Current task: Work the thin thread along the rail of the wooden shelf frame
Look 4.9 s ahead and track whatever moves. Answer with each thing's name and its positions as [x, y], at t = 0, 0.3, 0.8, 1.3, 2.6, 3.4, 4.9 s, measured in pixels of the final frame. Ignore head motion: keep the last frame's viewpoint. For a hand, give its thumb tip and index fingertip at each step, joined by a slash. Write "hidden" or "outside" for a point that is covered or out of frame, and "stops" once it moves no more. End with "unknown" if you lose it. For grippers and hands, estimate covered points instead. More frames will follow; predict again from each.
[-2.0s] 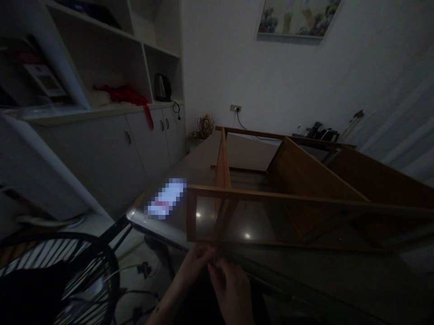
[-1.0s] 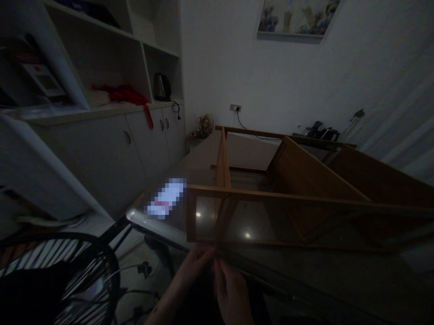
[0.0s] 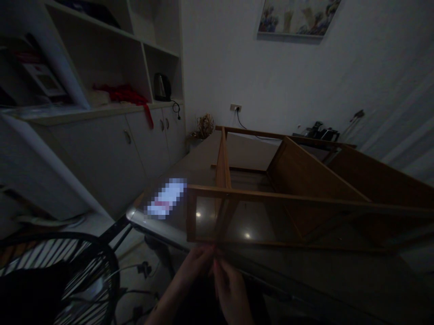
right hand: [217, 264]/[208, 260] [212, 265]/[214, 267] [216, 263]/[210, 261] [216, 263]/[208, 265] [216, 262]/[208, 265] [212, 263]/[208, 256] [214, 259]/[202, 279]

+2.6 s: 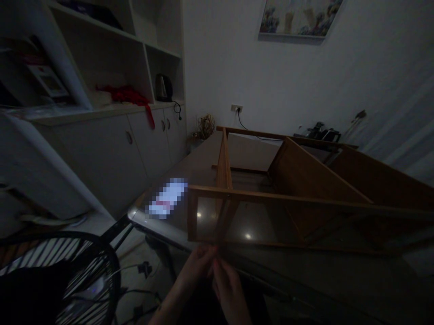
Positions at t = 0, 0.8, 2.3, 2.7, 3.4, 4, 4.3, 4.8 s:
right hand: [216, 262]/[209, 265] [212, 263]/[208, 256] [214, 260]/[202, 279] [217, 266]/[212, 276] [214, 261]/[213, 272] [216, 260]/[208, 277] stops

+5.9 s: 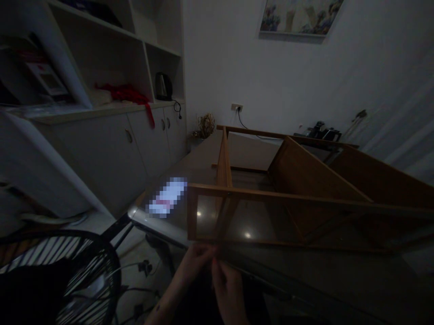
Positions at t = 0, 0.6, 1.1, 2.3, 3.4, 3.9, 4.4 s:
right hand: [214, 262]/[208, 270] [215, 259]/[209, 272] [222, 256]/[211, 279] [218, 256]/[212, 274] [221, 255]/[214, 274] [217, 258]/[211, 269] [220, 256]/[213, 275]

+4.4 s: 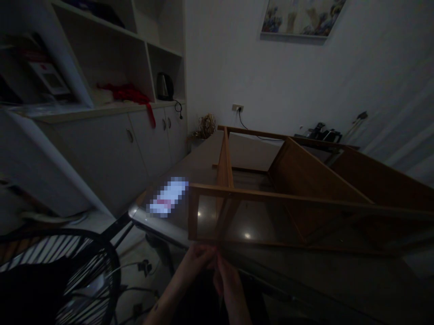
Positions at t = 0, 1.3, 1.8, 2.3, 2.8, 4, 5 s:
right hand: [220, 257]/[213, 276] [221, 255]/[210, 274] [217, 258]/[211, 271] [219, 255]/[212, 274] [216, 259]/[210, 271] [214, 261]/[209, 269] [209, 267]/[208, 276]

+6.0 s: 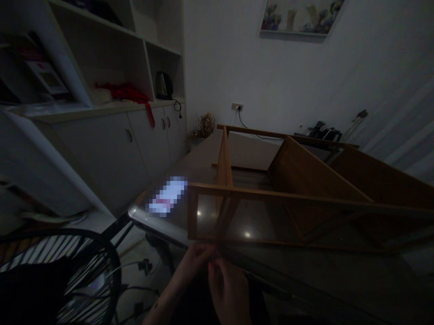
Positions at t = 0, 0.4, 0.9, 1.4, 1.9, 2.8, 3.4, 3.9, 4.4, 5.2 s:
right hand: [213, 266]/[210, 270] [217, 267]/[212, 261] [216, 268]/[212, 266] [215, 267]/[212, 266] [214, 267]/[213, 266] [218, 262]/[210, 265] [213, 265]/[212, 267] [215, 262]/[208, 260] [211, 266]/[214, 268] [217, 263]/[211, 258]

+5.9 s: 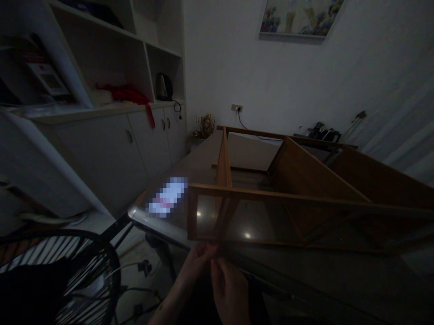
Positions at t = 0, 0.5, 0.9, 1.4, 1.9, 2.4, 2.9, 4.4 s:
right hand: [214, 266]/[208, 265] [217, 260]/[209, 274] [213, 262]/[206, 264] [223, 268]/[223, 279] [220, 262]/[215, 265] [213, 260]/[210, 275] [215, 261]/[209, 253] unknown

